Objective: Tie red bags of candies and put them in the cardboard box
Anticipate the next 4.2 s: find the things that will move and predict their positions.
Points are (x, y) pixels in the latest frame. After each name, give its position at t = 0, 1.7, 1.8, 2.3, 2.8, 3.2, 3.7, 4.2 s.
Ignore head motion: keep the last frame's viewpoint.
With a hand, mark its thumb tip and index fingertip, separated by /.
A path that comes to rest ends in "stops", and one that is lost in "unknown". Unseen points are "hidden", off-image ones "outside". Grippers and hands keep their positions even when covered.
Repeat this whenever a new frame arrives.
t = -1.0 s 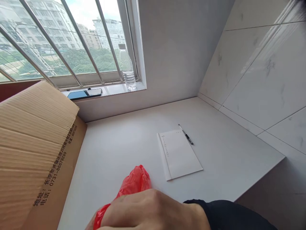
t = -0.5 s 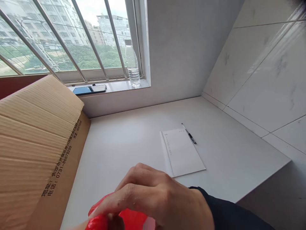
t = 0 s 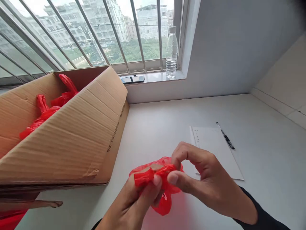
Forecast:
red plastic bag of candies: (158, 181) (154, 172) (150, 166) (134, 151) stops
black and clear pen: (225, 136) (221, 129) (221, 131) (217, 133) (232, 138) (223, 150) stops
black pen cap: hidden hidden hidden (222, 146) (192, 166) (202, 174) (202, 171) (202, 171)
left hand: (150, 179)/(161, 171) (158, 178)/(165, 164) (155, 169)/(159, 155) (173, 165)/(177, 150) (191, 167)/(189, 178) (201, 177)/(203, 177) (201, 173)/(203, 175) (201, 173)/(203, 175)
right hand: (164, 185)/(173, 180) (223, 132)/(225, 132) (223, 134)/(225, 135) (220, 134)/(214, 134) (227, 138)/(219, 142) (205, 147)/(202, 146) (204, 150)/(202, 149) (204, 149)/(202, 148)

